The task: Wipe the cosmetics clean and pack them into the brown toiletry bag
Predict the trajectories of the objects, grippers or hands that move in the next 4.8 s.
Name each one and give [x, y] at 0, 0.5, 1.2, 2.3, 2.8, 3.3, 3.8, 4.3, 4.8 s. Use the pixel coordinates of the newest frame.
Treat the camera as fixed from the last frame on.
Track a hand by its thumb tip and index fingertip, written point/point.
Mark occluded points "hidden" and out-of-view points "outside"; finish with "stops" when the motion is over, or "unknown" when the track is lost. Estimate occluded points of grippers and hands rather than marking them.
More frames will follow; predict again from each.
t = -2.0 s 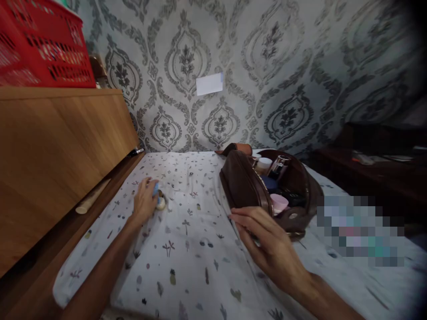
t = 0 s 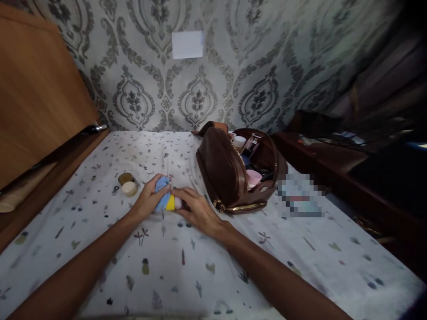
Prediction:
blue cleaning cloth: [162, 193] [166, 187] [168, 184] [173, 195] [166, 194] [166, 200] [164, 196] [160, 193] [165, 203]
small jar with yellow lid: [173, 203] [178, 193] [182, 190] [181, 185] [178, 188] [177, 192] [177, 191] [178, 197] [178, 201]
left hand: [173, 184]/[170, 183] [172, 184]/[170, 171] [170, 191]/[179, 173] [174, 195]/[177, 192] [175, 192]/[179, 184] [173, 187]/[179, 186] [174, 192]/[173, 178] [167, 183]/[167, 181] [173, 183]/[177, 186]
right hand: [177, 210]/[168, 194] [172, 204]/[173, 192] [179, 199]/[178, 183] [180, 191]/[186, 186] [178, 194]/[180, 193] [172, 204]/[181, 191] [179, 194]/[178, 188] [171, 208]/[174, 196] [172, 210]/[173, 190]

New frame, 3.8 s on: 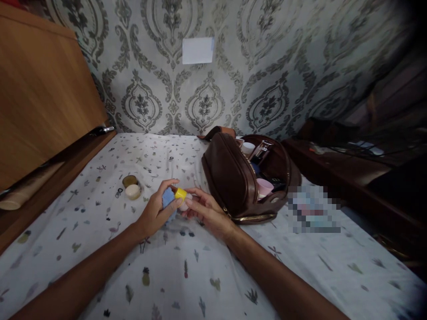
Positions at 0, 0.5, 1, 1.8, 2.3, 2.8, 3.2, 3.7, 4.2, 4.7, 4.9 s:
blue cleaning cloth: [168, 201] [164, 198] [169, 209] [193, 182] [209, 159] [220, 144] [226, 135] [235, 136] [223, 135] [236, 129] [230, 130]
small jar with yellow lid: [182, 196] [183, 203] [184, 206] [236, 187] [348, 129] [290, 125] [268, 120] [251, 132] [244, 139] [238, 145] [237, 141]
left hand: [179, 198]/[178, 183] [172, 188]/[172, 186] [178, 189]/[182, 191] [212, 160]/[208, 166] [251, 133]/[249, 139] unknown
right hand: [185, 200]/[183, 194] [175, 215]/[178, 202] [176, 217]/[178, 195] [229, 212]/[237, 167] [339, 138]/[345, 120] [284, 129]/[288, 116] [266, 124]/[266, 115] [250, 140]/[247, 130] [240, 150]/[239, 143] [242, 150]/[240, 145] [237, 145]/[239, 142]

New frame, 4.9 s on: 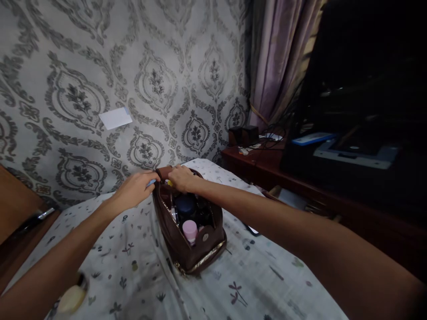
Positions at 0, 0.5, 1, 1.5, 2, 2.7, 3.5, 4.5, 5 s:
blue cleaning cloth: [151, 183] [136, 204] [137, 294] [89, 295] [43, 295] outside [107, 305] [108, 284] [107, 281]
amber jar with black lid: [80, 280] [80, 280] [80, 280] [80, 280] [68, 276] [113, 279] [126, 274] [126, 281] [126, 285]
left hand: [152, 183]/[161, 183] [138, 202]/[150, 197] [134, 292]/[146, 277] [44, 303]/[74, 266] [51, 291]/[61, 270] [96, 316]/[103, 283] [104, 281]/[121, 265] [108, 292]/[113, 285] [109, 279]/[112, 284]
right hand: [171, 187]/[173, 182] [172, 185]/[172, 183] [169, 189]/[166, 189] [108, 307]/[95, 319] [107, 319]/[103, 307] outside/[104, 294] [109, 309]/[118, 275] [104, 309]/[116, 279] [105, 318]/[118, 277]

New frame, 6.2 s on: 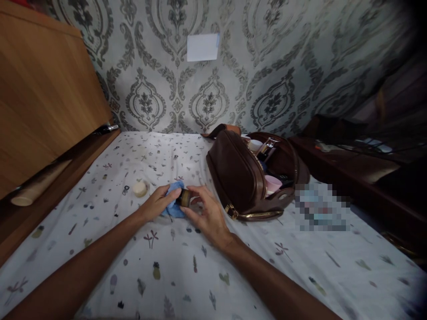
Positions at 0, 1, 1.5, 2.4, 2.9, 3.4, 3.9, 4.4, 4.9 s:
blue cleaning cloth: [175, 200] [175, 196] [174, 196] [174, 196] [177, 197] [174, 194] [184, 193] [177, 197] [175, 197]
amber jar with black lid: [184, 197] [186, 196] [190, 192] [187, 194] [187, 195] [187, 195] [192, 194] [189, 191] [189, 193]
left hand: [181, 188]/[178, 199] [182, 194]/[182, 192] unknown
right hand: [182, 207]/[184, 189] [181, 205]/[186, 192] [193, 187]/[190, 194] [181, 203]/[189, 192] [190, 191]/[188, 197] [193, 188]/[191, 199] [190, 193]/[192, 195] [185, 199]/[189, 189] [184, 202]/[187, 190]

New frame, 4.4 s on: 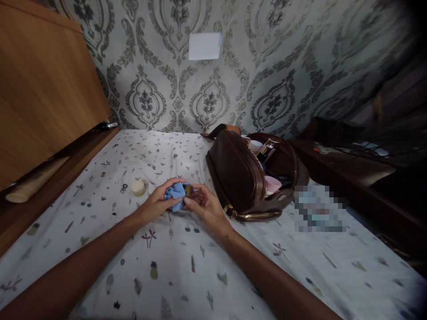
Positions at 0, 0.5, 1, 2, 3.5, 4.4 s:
right hand: [184, 198]/[189, 188] [182, 201]/[186, 189] [187, 193]/[191, 191] [197, 182]/[190, 195] [188, 194]/[186, 188] [186, 195]/[188, 182]

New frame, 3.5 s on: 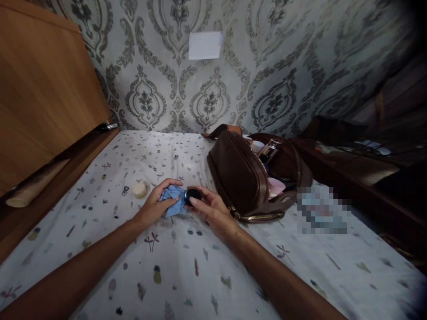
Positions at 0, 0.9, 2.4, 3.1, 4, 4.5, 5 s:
blue cleaning cloth: [173, 200] [174, 197] [174, 200] [175, 200] [173, 197] [174, 196] [205, 173]
amber jar with black lid: [192, 197] [195, 194] [187, 196] [187, 194] [190, 196] [193, 200] [271, 168]
left hand: [179, 196]/[181, 186] [181, 196]/[182, 184] [182, 196]/[186, 191] [187, 205]/[186, 187] [182, 197]/[182, 192] [182, 185]/[185, 185] [226, 172]/[211, 152]
right hand: [190, 197]/[188, 191] [189, 198]/[190, 185] [185, 208]/[185, 187] [187, 201]/[188, 193] [187, 202]/[193, 195] [188, 214]/[189, 193] [281, 177]/[263, 160]

